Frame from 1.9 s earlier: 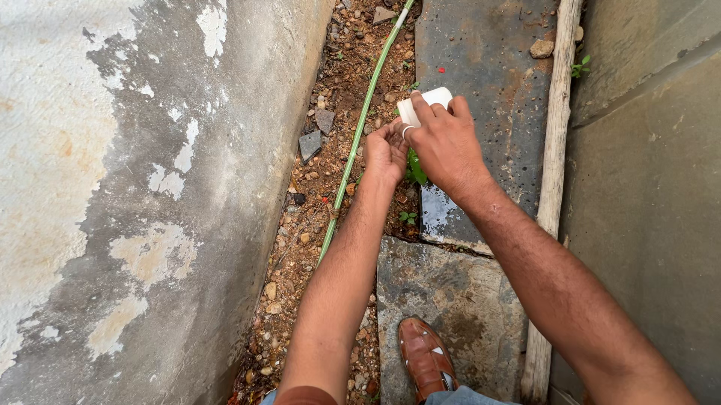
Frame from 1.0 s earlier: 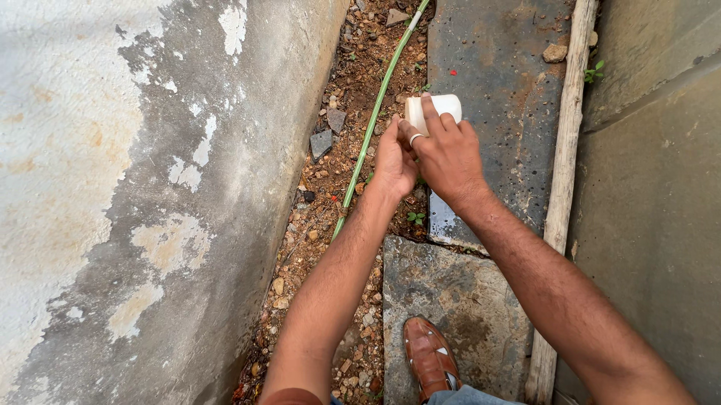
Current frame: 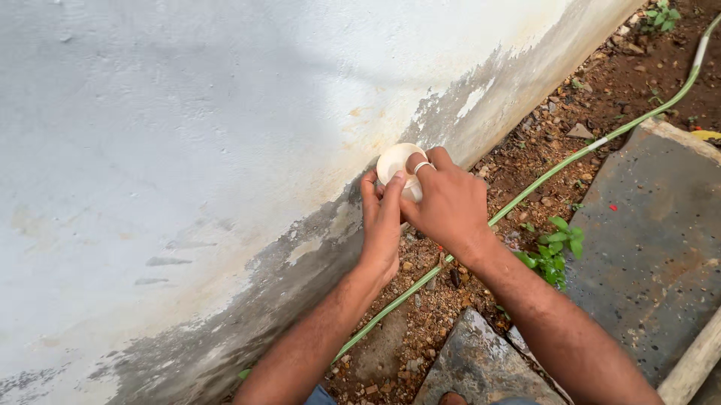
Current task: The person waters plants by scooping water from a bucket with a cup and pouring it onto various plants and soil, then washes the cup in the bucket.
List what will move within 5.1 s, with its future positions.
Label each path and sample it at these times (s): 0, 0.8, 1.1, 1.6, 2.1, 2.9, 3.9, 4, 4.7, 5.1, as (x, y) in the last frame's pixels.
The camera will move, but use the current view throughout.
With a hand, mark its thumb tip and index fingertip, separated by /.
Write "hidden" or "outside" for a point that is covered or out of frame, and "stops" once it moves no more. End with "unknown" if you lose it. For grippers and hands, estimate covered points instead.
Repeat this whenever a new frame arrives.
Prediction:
white cup with handle: (402, 171) (122, 285) outside outside outside outside outside outside outside outside
left hand: (396, 178)/(385, 166) (104, 291)/(119, 273) outside outside outside outside outside outside outside outside
right hand: (395, 190)/(416, 167) (154, 316)/(130, 272) outside outside outside outside outside outside outside outside

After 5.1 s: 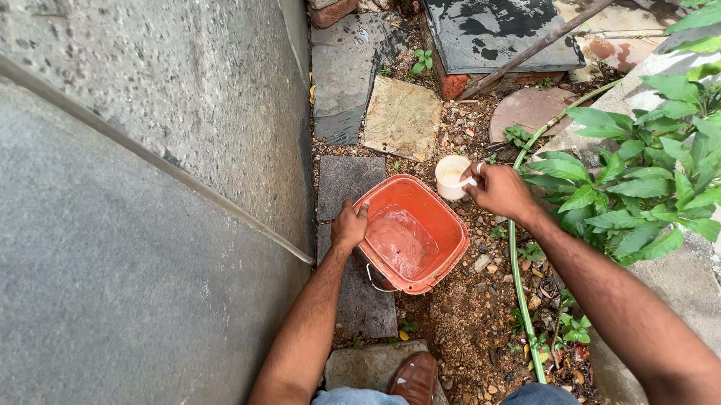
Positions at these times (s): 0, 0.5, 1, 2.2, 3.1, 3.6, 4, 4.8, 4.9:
white cup with handle: (453, 178) (434, 201) (423, 165) (411, 204) (429, 164) (417, 210) (435, 137) (394, 242) (390, 252)
orange plastic bucket: (408, 234) (406, 232) (407, 232) (407, 236) (403, 251) (406, 244) stops
left hand: (367, 203)/(349, 203) (366, 200)/(349, 203) (366, 200)/(350, 201) (365, 208)/(356, 197) (373, 212)/(375, 190) stops
right hand: (472, 189)/(467, 180) (441, 192)/(440, 187) (437, 178)/(435, 165) (423, 221)/(424, 212) (441, 170)/(441, 160) (419, 201)/(419, 194) (440, 153)/(442, 142) (397, 258)/(395, 253) (401, 256)/(396, 250)

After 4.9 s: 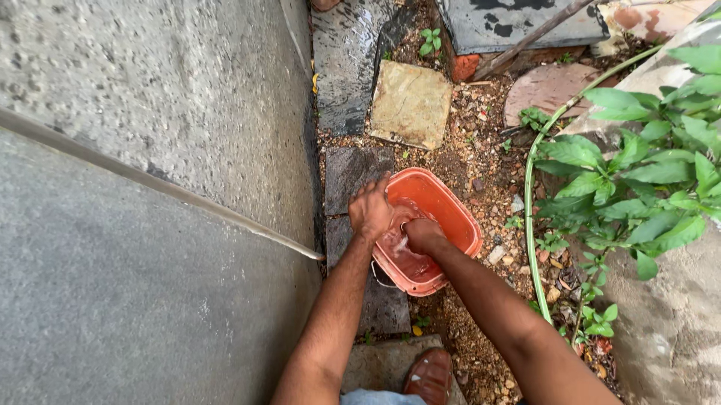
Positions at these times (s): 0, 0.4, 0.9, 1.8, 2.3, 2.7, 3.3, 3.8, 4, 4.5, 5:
white cup with handle: (403, 239) (422, 213) (498, 33) (486, 135) (443, 137) (418, 226) (412, 220) (463, 140) (509, 119) (419, 184) (401, 240)
left hand: (383, 202)/(383, 172) (384, 203)/(386, 174) (393, 206)/(391, 177) (410, 207)/(392, 178) (403, 198)/(390, 171) (394, 201)/(382, 170) (393, 191)/(382, 171) (392, 197)/(380, 171) (382, 196)/(381, 170) (376, 193)/(375, 166) (373, 194)/(373, 174)
right hand: (415, 243)/(409, 236) (436, 223)/(436, 214) (497, 43)/(506, 25) (485, 131)/(483, 120) (453, 141)/(452, 130) (422, 230)/(419, 217) (423, 232)/(421, 224) (470, 140)/(474, 134) (511, 118)/(516, 117) (435, 193)/(434, 187) (407, 247)/(399, 239)

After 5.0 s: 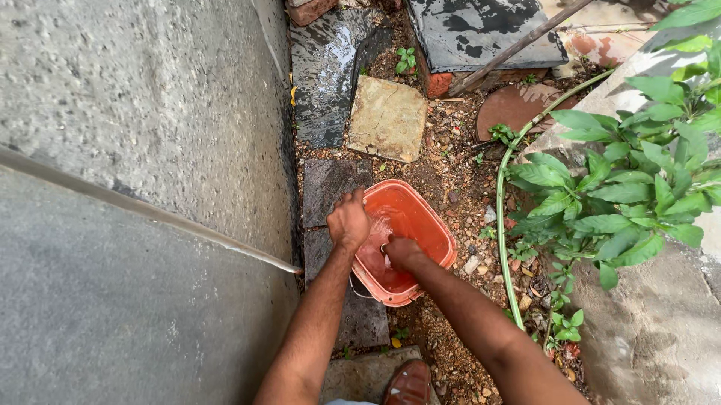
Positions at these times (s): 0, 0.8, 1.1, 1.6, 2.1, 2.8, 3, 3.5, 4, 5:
white cup with handle: (389, 259) (383, 240) (387, 227) (399, 262) (485, 262) outside outside outside outside outside
orange plastic bucket: (398, 243) (395, 266) (389, 276) (373, 289) (406, 297) (412, 135) (417, 75) outside (447, 8) outside
left hand: (359, 214)/(359, 194) (353, 223)/(355, 204) (350, 236)/(350, 214) (356, 318)/(344, 303) (391, 304)/(382, 282) (396, 119)/(387, 117) (398, 53)/(385, 60) outside outside outside
right hand: (395, 267)/(386, 258) (398, 253)/(394, 248) (404, 246)/(397, 241) (415, 285)/(409, 276) (497, 301)/(498, 288) outside outside outside outside outside

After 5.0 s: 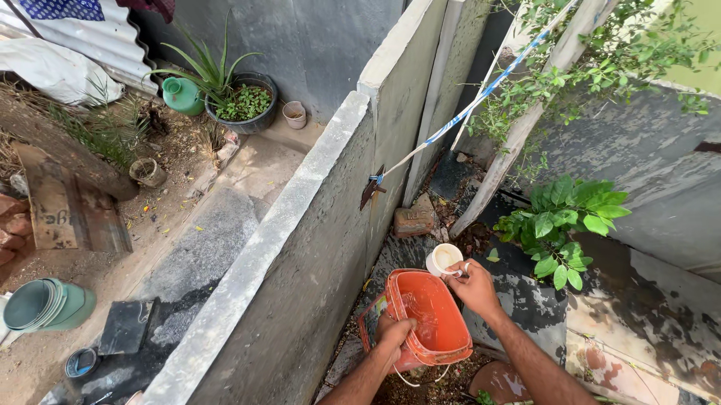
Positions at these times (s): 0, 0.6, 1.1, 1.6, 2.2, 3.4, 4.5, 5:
white cup with handle: (445, 261) (439, 212) (461, 191) (484, 181) (447, 225) (461, 187) (504, 178) (477, 192)
orange plastic bucket: (418, 321) (410, 263) (427, 224) (424, 216) (419, 211) (432, 207) (441, 223) (440, 222)
left hand: (413, 325)/(405, 307) (412, 264)/(403, 256) (426, 227)/(416, 224) (427, 218)/(416, 217) (443, 217)/(427, 211) (443, 209)/(430, 207) (449, 224)/(439, 222) (447, 225)/(436, 221)
right hand: (446, 277)/(449, 271) (442, 223)/(444, 219) (462, 201)/(464, 197) (483, 171)/(488, 171) (443, 218)/(443, 215) (464, 197)/(466, 192) (499, 184)/(512, 178) (478, 203)/(483, 200)

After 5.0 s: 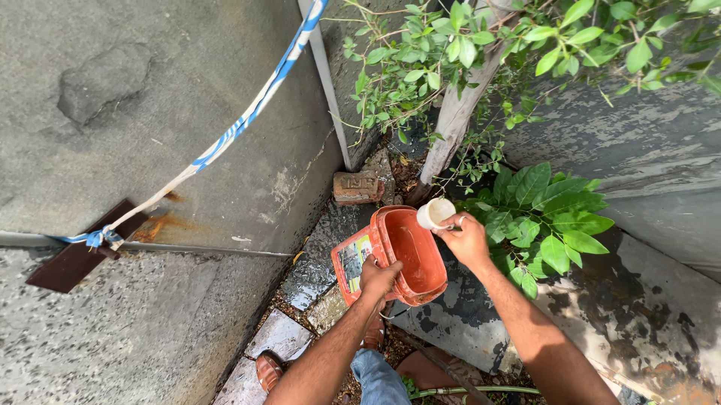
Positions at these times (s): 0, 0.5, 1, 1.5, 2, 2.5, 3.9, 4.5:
white cup with handle: (436, 215) (448, 203) (407, 238) (402, 236) (398, 235) (437, 175) (398, 196) (372, 232)
orange plastic bucket: (391, 258) (387, 253) (389, 250) (404, 258) (385, 257) (366, 255) (362, 254) (354, 253)
left hand: (400, 264)/(385, 254) (396, 259)/(384, 251) (394, 254)/(382, 245) (405, 268)/(396, 255) (392, 263)/(385, 253) (369, 257)/(362, 252) (362, 257)/(355, 253) (356, 257)/(349, 251)
right hand: (438, 230)/(444, 225) (451, 205)/(452, 208) (413, 243)/(416, 236) (395, 260)/(393, 253) (403, 248)/(403, 242) (434, 187)/(447, 176) (401, 205)/(402, 194) (387, 245)/(386, 236)

